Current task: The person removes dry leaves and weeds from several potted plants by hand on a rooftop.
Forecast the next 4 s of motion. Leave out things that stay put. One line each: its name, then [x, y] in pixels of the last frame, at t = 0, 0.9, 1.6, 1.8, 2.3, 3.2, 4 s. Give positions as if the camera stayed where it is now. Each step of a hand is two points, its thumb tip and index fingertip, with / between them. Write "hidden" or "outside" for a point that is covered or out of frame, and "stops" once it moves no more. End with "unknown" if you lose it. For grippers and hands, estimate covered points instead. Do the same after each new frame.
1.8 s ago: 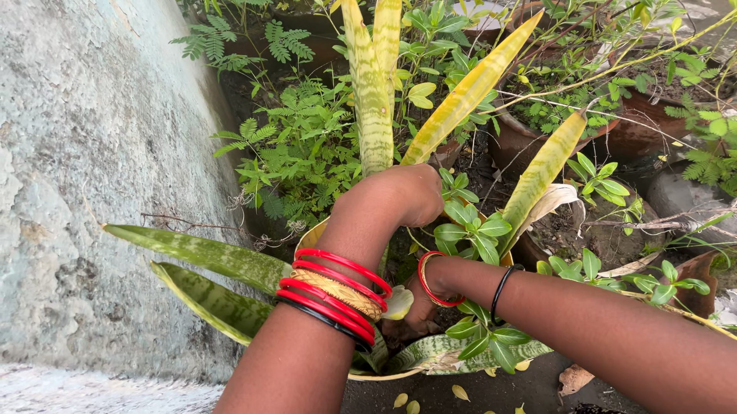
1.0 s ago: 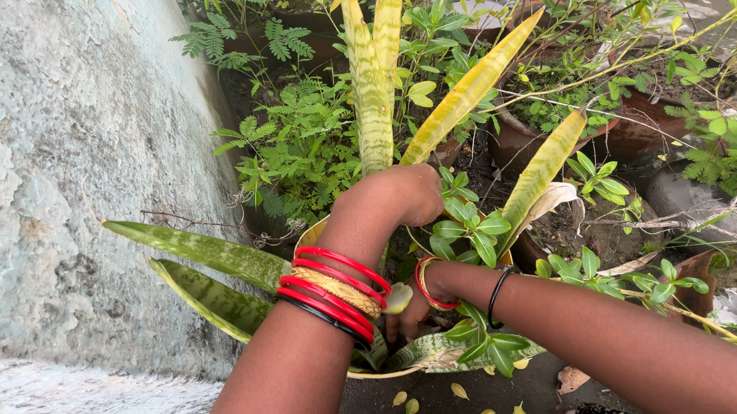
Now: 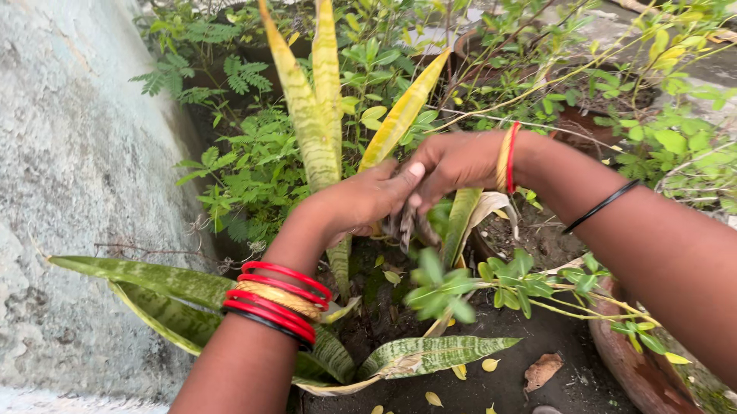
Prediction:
clump of dry gray-brown leaves: [408, 227] [601, 158] [503, 226] [488, 189] hidden hidden hidden
left hand: [425, 173]/[402, 175] [557, 109]/[486, 81] [538, 116]/[450, 109] [536, 119]/[451, 115] [527, 124]/[452, 125] [454, 139]/[424, 115] [347, 251]/[341, 236]
right hand: [422, 209]/[403, 211] [598, 144]/[577, 148] [488, 202]/[476, 202] [476, 165]/[477, 166] [458, 206]/[448, 207] [428, 53]/[414, 59] [349, 284]/[348, 276]

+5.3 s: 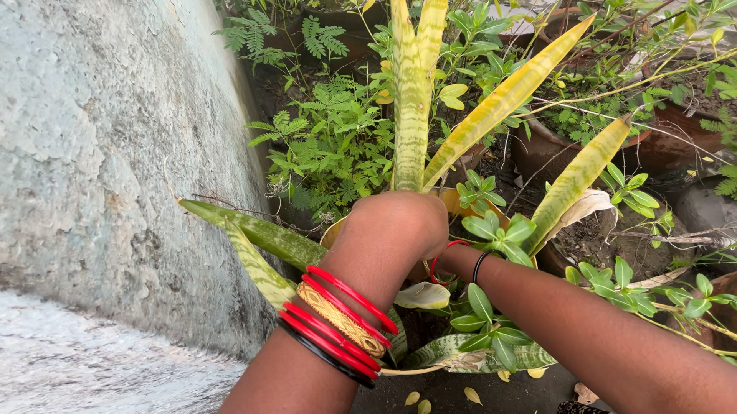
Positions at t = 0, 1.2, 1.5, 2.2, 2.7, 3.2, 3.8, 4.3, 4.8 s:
left hand: [422, 238]/[418, 220] [420, 253]/[418, 242] [425, 243]/[420, 231] [478, 216]/[477, 188] [478, 219]/[478, 196] [458, 223]/[446, 222] [444, 242]/[423, 222] [419, 257]/[406, 236] [416, 254]/[403, 221]
right hand: [429, 292]/[428, 286] [415, 268]/[411, 266] [436, 240]/[423, 230] [541, 113]/[519, 109] [541, 124]/[546, 119] [497, 193]/[481, 188] unknown

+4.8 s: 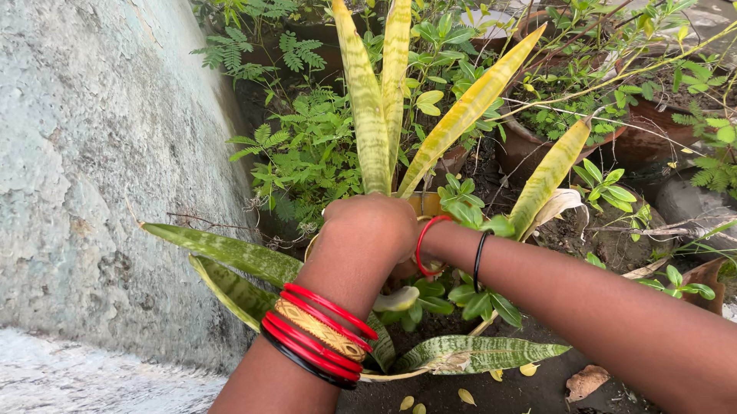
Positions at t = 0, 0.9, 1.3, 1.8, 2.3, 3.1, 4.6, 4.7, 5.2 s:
left hand: [397, 263]/[385, 230] [392, 244]/[389, 226] [381, 262]/[368, 234] [376, 298]/[366, 264] [381, 273]/[365, 237] [375, 275]/[368, 243] [405, 186]/[390, 174] [421, 160]/[398, 156] [570, 78]/[493, 124]

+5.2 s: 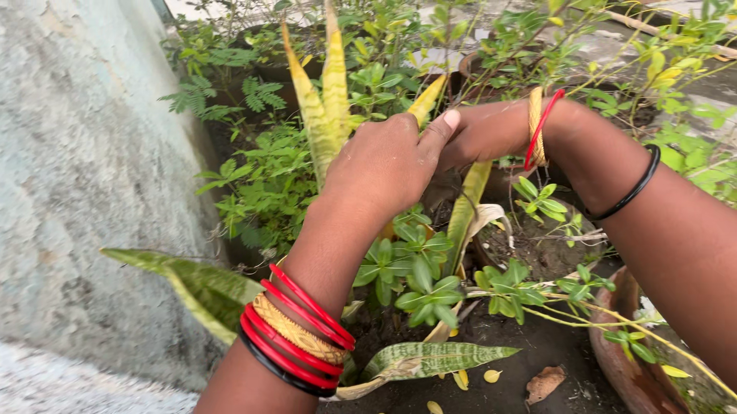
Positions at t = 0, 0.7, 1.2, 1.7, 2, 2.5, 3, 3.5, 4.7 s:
bunch of dark decayed leaves: [443, 186] [490, 172] [480, 163] [499, 143] hidden hidden hidden hidden hidden
left hand: [451, 117]/[410, 152] [477, 155]/[435, 162] [471, 182]/[438, 186] [466, 190]/[439, 192] [464, 200]/[439, 195] [435, 217]/[429, 208] [421, 226]/[420, 218] [425, 228]/[423, 215] [369, 225]/[364, 218]
right hand: [435, 167]/[428, 170] [465, 139]/[484, 148] [473, 130]/[483, 132] [486, 114]/[496, 118] [468, 186]/[477, 177] [490, 227]/[507, 225] [454, 289]/[431, 291] [453, 296]/[438, 286] [406, 215]/[404, 212]

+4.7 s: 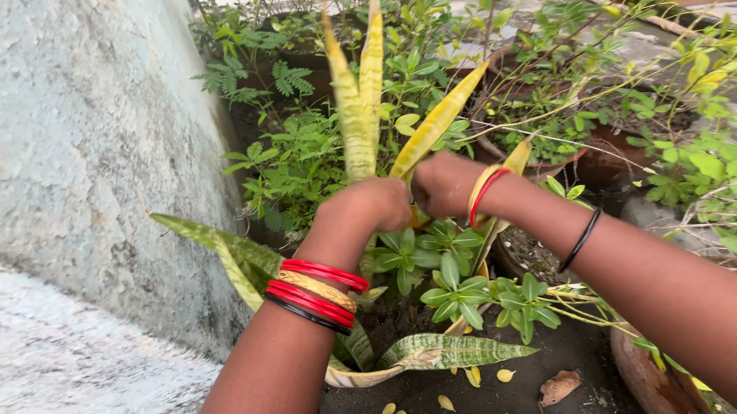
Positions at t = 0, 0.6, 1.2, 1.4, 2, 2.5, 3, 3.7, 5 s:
left hand: [395, 213]/[389, 207] [404, 248]/[401, 239] [402, 241]/[401, 225] [403, 243]/[401, 232] [412, 273]/[421, 251] [394, 235]/[396, 221] [390, 225]/[392, 215] [389, 225]/[391, 213] [387, 234]/[388, 221]
right hand: [432, 206]/[429, 204] [429, 224]/[428, 215] [415, 230]/[411, 217] [419, 213]/[422, 203] [441, 213]/[441, 206] [434, 225]/[434, 220] [439, 228]/[438, 224] [441, 233]/[441, 228] [440, 249]/[434, 236]

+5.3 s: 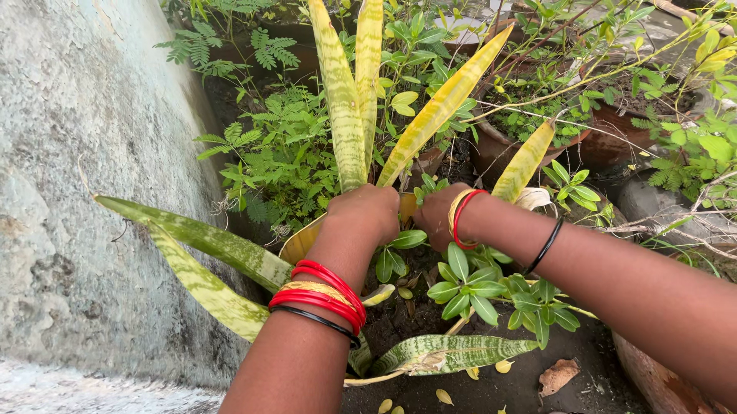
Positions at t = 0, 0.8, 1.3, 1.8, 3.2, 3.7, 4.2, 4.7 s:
right hand: [439, 241]/[434, 228] [426, 244]/[423, 228] [428, 237]/[431, 224] [430, 239]/[429, 227] [405, 249]/[406, 235] [404, 266]/[407, 255] [415, 274]/[416, 272] [407, 265]/[417, 257]

